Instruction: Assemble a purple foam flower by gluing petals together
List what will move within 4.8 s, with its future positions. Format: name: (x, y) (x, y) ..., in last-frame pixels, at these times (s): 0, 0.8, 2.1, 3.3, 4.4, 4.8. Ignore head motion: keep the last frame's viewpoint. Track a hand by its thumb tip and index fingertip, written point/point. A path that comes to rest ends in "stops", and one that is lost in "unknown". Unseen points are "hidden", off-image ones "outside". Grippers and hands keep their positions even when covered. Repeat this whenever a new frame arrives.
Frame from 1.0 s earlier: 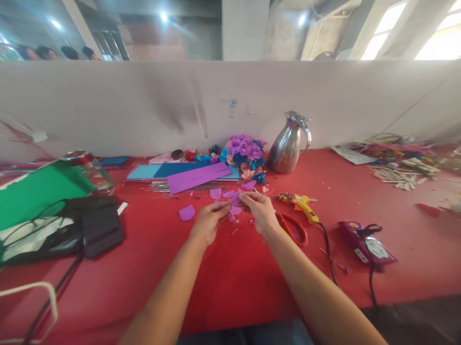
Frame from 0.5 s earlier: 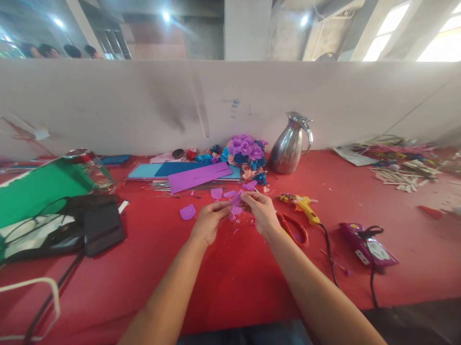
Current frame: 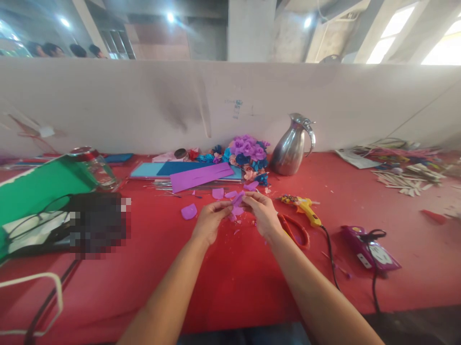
purple flower bud on a thin stem: (238, 200) (237, 201) (220, 191) (221, 192) (218, 193) (216, 192)
left hand: (236, 207)/(234, 204) (234, 204)/(234, 205) (223, 199)/(219, 200) (222, 200)/(220, 199) (222, 202)/(220, 201) (222, 202)/(220, 203)
right hand: (242, 197)/(242, 197) (241, 197)/(239, 199) (238, 207)/(234, 197) (227, 216)/(222, 216) (221, 217)/(221, 222) (222, 217)/(221, 221)

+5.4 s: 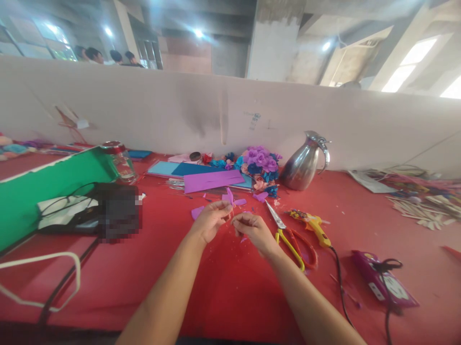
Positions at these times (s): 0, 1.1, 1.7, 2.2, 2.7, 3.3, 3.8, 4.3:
purple flower bud on a thin stem: (230, 197) (230, 196) (240, 194) (233, 196) (231, 199) (232, 196) (234, 196) (200, 186)
left hand: (235, 209)/(232, 208) (235, 207)/(231, 209) (235, 205)/(232, 203) (229, 199)/(228, 199) (233, 205)/(233, 202) (224, 198)/(220, 204) (240, 209)/(238, 211) (212, 194)/(209, 199)
right hand: (232, 222)/(232, 226) (232, 223)/(233, 224) (235, 220)/(236, 221) (238, 220)/(236, 222) (239, 223)/(233, 223) (239, 219)/(236, 222) (239, 218)/(236, 221) (245, 224)/(243, 225)

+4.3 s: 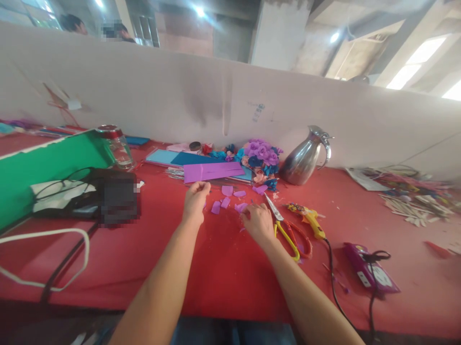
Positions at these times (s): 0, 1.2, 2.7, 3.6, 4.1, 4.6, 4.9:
purple flower bud on a thin stem: (201, 175) (220, 184) (234, 225) stops
yellow hot glue gun: (310, 219) (310, 219) (321, 208) (265, 232) (266, 232) (269, 234) (263, 232)
left hand: (213, 185)/(210, 189) (233, 197)/(229, 196) (242, 217)/(239, 212) (241, 221)/(239, 217) (240, 225)/(239, 219) stops
right hand: (244, 214)/(242, 216) (239, 207)/(238, 210) (307, 218)/(308, 217) (262, 244)/(260, 235) (262, 243)/(261, 234) (265, 246)/(264, 238) (261, 243)/(261, 235)

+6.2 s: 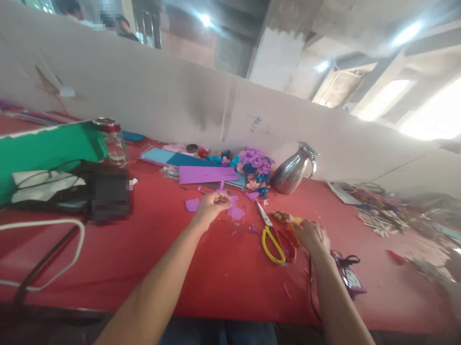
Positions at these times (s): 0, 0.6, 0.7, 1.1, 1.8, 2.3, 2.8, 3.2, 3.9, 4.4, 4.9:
purple flower bud on a thin stem: (220, 190) (227, 190) (229, 188) (235, 190) (243, 196) (245, 198) (246, 200) (248, 201) (247, 201) (242, 197) (242, 196)
purple foam petal: (236, 213) (238, 208) (243, 205) (248, 199) (249, 198) (247, 199) (247, 199) (246, 201) (245, 200) (241, 196) (242, 195)
left hand: (232, 205)/(229, 201) (235, 201)/(231, 200) (229, 195)/(230, 199) (237, 199)/(232, 203) (244, 207)/(239, 208) (245, 208)/(241, 210) (246, 208)/(241, 210) (247, 210)/(244, 211) (244, 210)/(243, 207) (241, 206)/(238, 202) (242, 205)/(238, 204)
right hand: (292, 218)/(293, 221) (245, 201)/(241, 204) (250, 198)/(247, 202) (256, 196)/(252, 198) (259, 195)/(254, 197) (256, 196)/(253, 199) (256, 196)/(252, 199) (255, 196)/(253, 199) (255, 197)/(253, 200) (256, 202)/(255, 198) (246, 205)/(245, 202)

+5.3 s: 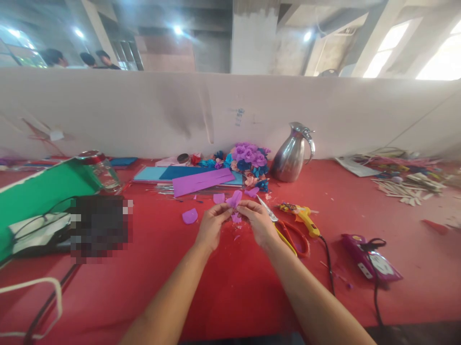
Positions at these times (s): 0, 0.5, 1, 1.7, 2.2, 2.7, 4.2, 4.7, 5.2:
right hand: (237, 208)/(236, 207) (237, 206)/(234, 205) (236, 208)/(232, 208) (237, 208)/(235, 210) (253, 199)/(248, 204) (229, 217)/(226, 218) (234, 210)/(231, 211) (232, 212)/(228, 210) (231, 213)/(229, 210)

